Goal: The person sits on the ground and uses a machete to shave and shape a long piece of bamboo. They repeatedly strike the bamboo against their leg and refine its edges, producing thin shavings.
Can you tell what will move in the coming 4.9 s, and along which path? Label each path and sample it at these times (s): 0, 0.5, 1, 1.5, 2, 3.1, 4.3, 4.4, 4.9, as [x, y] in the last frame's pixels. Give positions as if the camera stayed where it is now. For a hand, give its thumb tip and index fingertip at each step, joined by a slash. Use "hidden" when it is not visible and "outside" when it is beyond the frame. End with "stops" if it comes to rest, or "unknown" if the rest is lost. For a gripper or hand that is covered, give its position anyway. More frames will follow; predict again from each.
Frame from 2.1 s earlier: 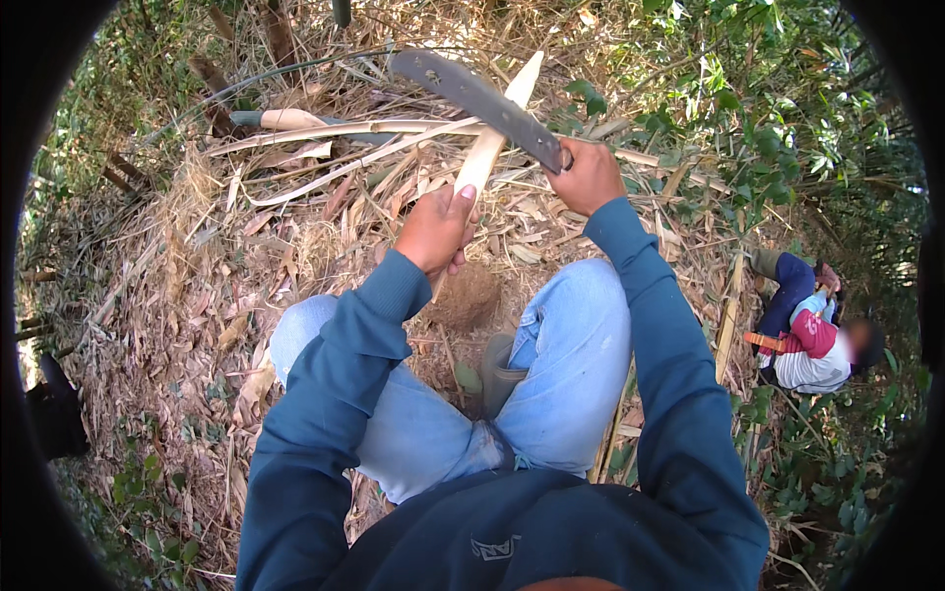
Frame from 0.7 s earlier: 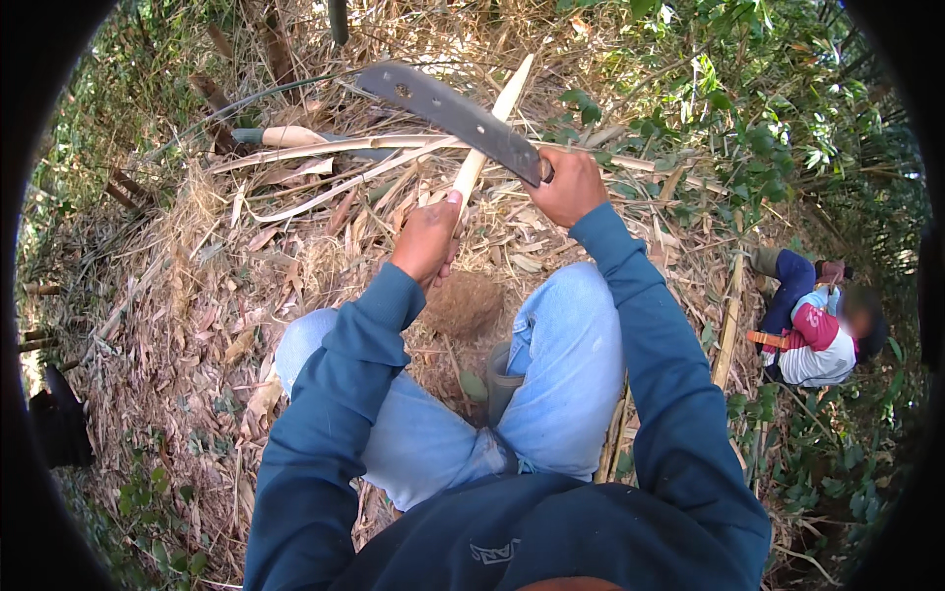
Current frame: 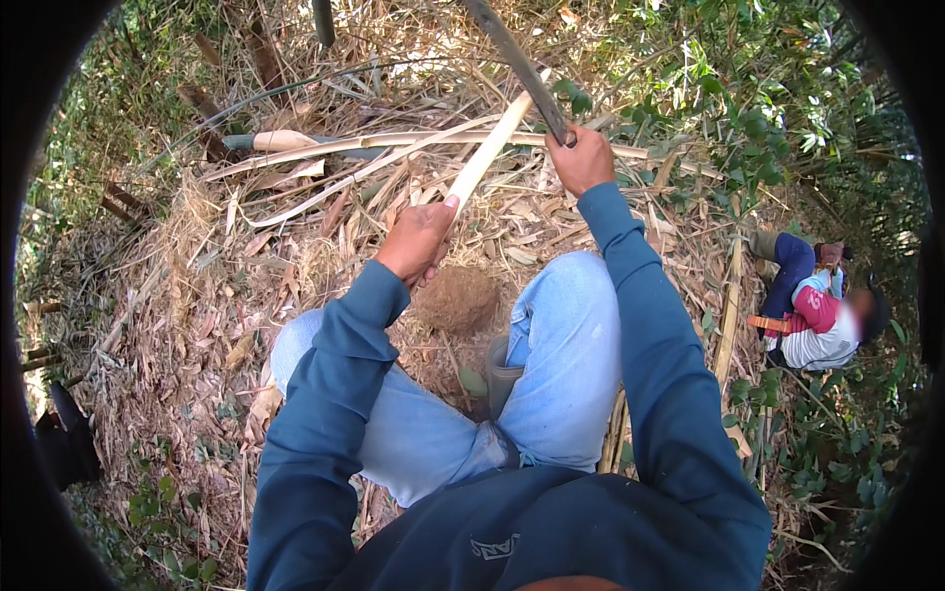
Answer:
dark machete with wooden handle: [529, 77] [507, 90] [437, 133] [491, 113] [475, 122] [426, 169] [441, 165] [432, 181] [433, 160]
pale tapered bamboo strip: [481, 160] [469, 144] [467, 155] [485, 174] [480, 161] [445, 146] [443, 146] [442, 144] [448, 128]
left hand: [455, 196]/[447, 236] [455, 187]/[457, 210] [449, 206]/[449, 204] [463, 219]/[454, 222] [461, 212]/[450, 218] [430, 199]/[429, 180] [443, 189]/[429, 177] [445, 193]/[436, 183] [447, 182]/[443, 177]
right hand: [545, 139]/[555, 137] [531, 154]/[544, 155] [492, 178]/[504, 167] [516, 162]/[528, 156] [516, 158]/[530, 153] [487, 195]/[497, 188] [507, 194]/[512, 180] [502, 202]/[505, 185] [503, 180]/[511, 165]

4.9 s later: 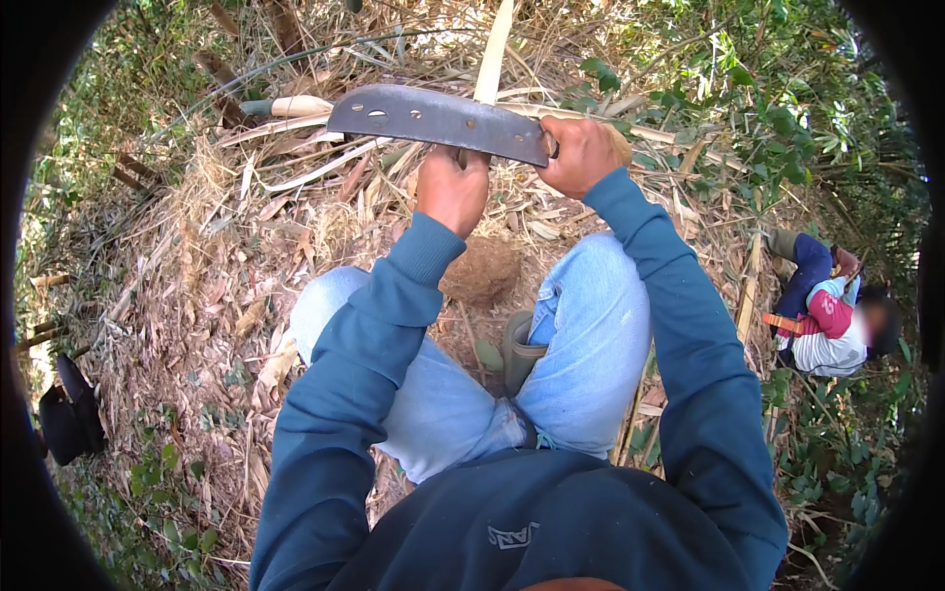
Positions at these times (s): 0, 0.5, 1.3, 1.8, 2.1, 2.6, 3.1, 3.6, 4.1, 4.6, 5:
dark machete with wooden handle: [465, 124] [474, 119] [475, 108] [597, 55] [472, 117] [490, 86] [463, 135] [461, 144] [544, 61] [580, 71] [490, 93]
pale tapered bamboo strip: [484, 92] [483, 98] [492, 92] [534, 132] [491, 95] [508, 107] [489, 101] [500, 106] [531, 128] [541, 114] [519, 105]
left hand: [481, 147]/[475, 141] [483, 150]/[469, 137] [486, 147]/[475, 135] [512, 183]/[499, 152] [485, 146]/[481, 136] [500, 161]/[502, 147] [482, 147]/[486, 142] [493, 157]/[492, 150] [513, 176]/[500, 151] [513, 169]/[515, 152] [497, 151]/[509, 156]
right hand: [537, 149]/[546, 135] [540, 153]/[550, 140] [540, 137]/[551, 128] [590, 103]/[599, 110] [536, 156]/[545, 146] [550, 129]/[560, 121] [531, 163]/[537, 148] [537, 160]/[545, 143] [564, 122]/[574, 118] [583, 122]/[591, 123] [544, 142]/[553, 130]

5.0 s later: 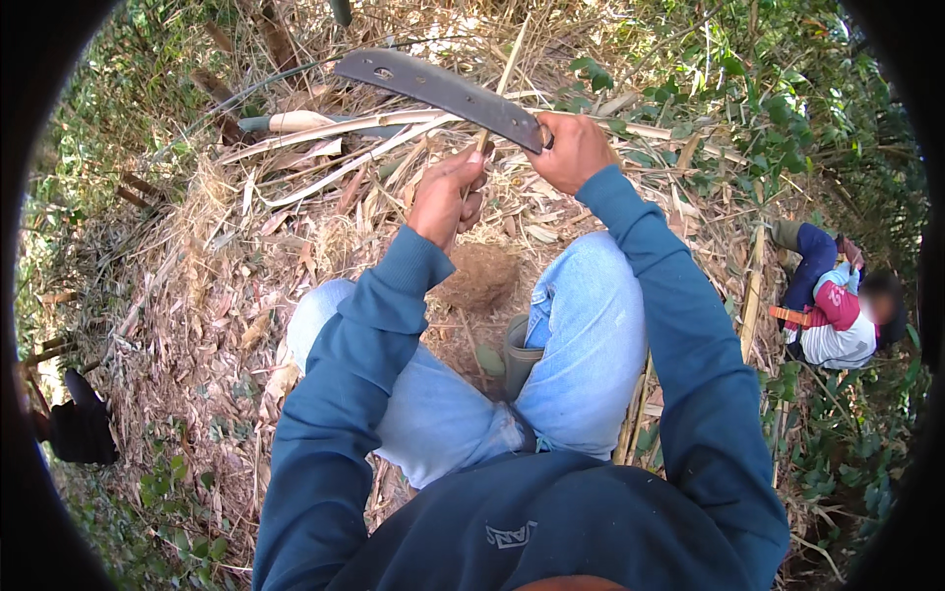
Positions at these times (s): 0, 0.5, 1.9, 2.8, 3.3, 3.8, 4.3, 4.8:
dark machete with wooden handle: [467, 100] [478, 115] [590, 31] [468, 26] [465, 95] [501, 124] [485, 27] [442, 39]
pale tapered bamboo strip: [493, 111] [503, 105] [486, 66] [476, 77] [447, 127] [476, 116] [483, 61] [468, 69]
left hand: [475, 159]/[488, 162] [480, 169]/[489, 159] [511, 112]/[503, 108] [645, 241]/[653, 209] [682, 392]/[691, 383] [672, 396]/[676, 394] [460, 246]/[455, 238] [356, 229]/[354, 224]
right hand: [523, 145]/[533, 133] [539, 141]/[545, 127] [581, 61]/[570, 65] [456, 81]/[464, 93] [429, 74]/[441, 87] [454, 64]/[460, 77] [467, 59]/[480, 76] [446, 85]/[463, 93]

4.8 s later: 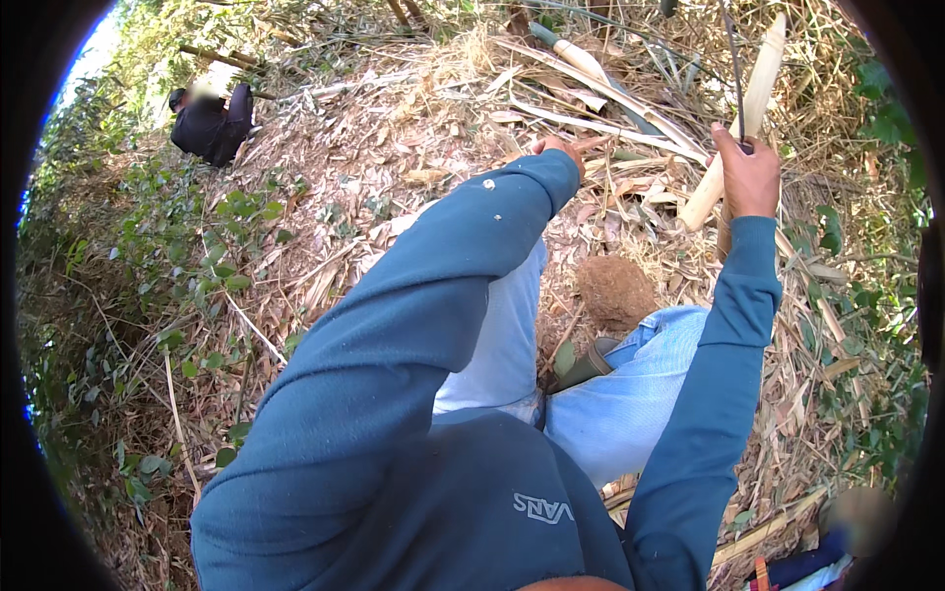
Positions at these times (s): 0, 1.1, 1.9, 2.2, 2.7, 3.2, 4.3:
dark machete with wooden handle: [737, 89] [682, 62] [613, 102] [692, 75] [597, 119] [653, 73] [725, 62]
pale tapered bamboo strip: [741, 130] [676, 78] [663, 77] [671, 87] [656, 83] [651, 89] [663, 101]
left hand: [568, 173]/[569, 168] [649, 115]/[659, 117] [635, 118]/[634, 137] [636, 124]/[628, 148] [616, 116]/[613, 142] [614, 121]/[603, 144] [589, 143]/[571, 166]
right hand: [717, 126]/[725, 145] [690, 144]/[700, 156] [666, 146]/[694, 155] [709, 155]/[724, 158] [664, 151]/[688, 155] [690, 139]/[709, 144] [725, 133]/[739, 140]

